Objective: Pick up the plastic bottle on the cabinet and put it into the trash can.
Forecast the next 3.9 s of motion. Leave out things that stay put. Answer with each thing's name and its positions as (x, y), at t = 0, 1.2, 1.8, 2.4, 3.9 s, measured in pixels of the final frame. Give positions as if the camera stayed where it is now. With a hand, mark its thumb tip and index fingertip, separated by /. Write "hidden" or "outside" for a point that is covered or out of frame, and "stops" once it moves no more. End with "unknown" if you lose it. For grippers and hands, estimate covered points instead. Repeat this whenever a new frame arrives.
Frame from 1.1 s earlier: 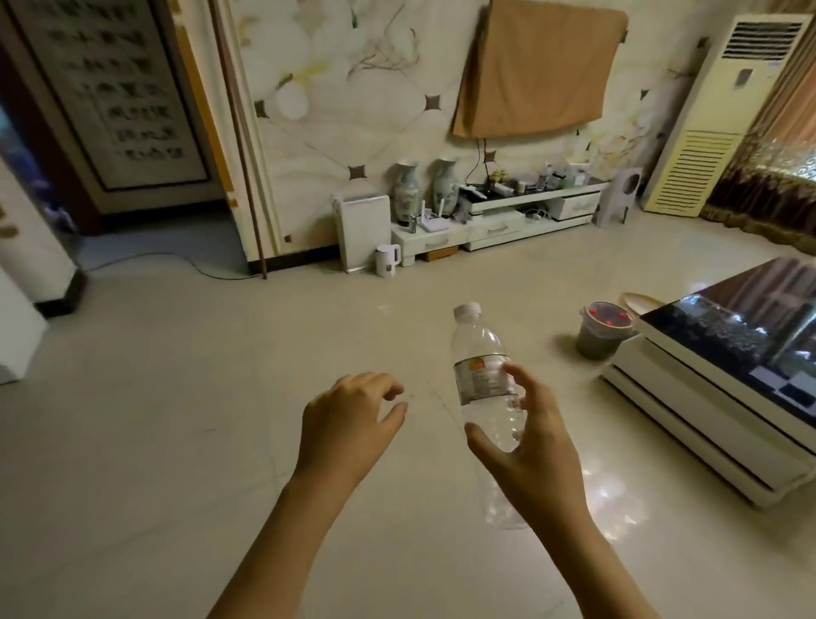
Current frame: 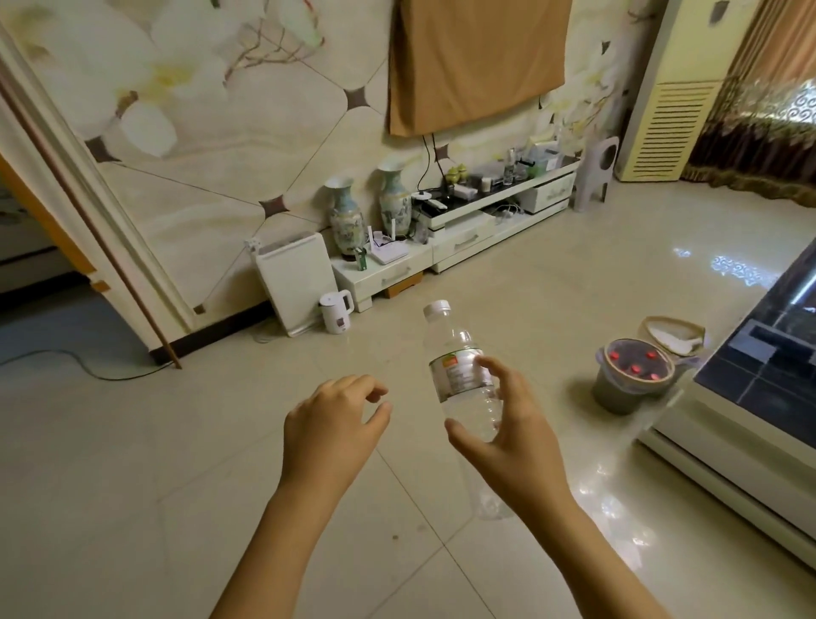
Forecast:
clear plastic bottle with white cap: (468, 406) (580, 197) (625, 182) (678, 234) (628, 345)
left hand: (387, 395)/(386, 383) (580, 181)/(573, 179) (633, 179)/(634, 173) (670, 239)/(691, 235) (646, 315)/(654, 317)
right hand: (448, 423)/(477, 356) (569, 199)/(594, 180) (619, 192)/(647, 169) (682, 229)/(687, 229) (627, 343)/(632, 347)

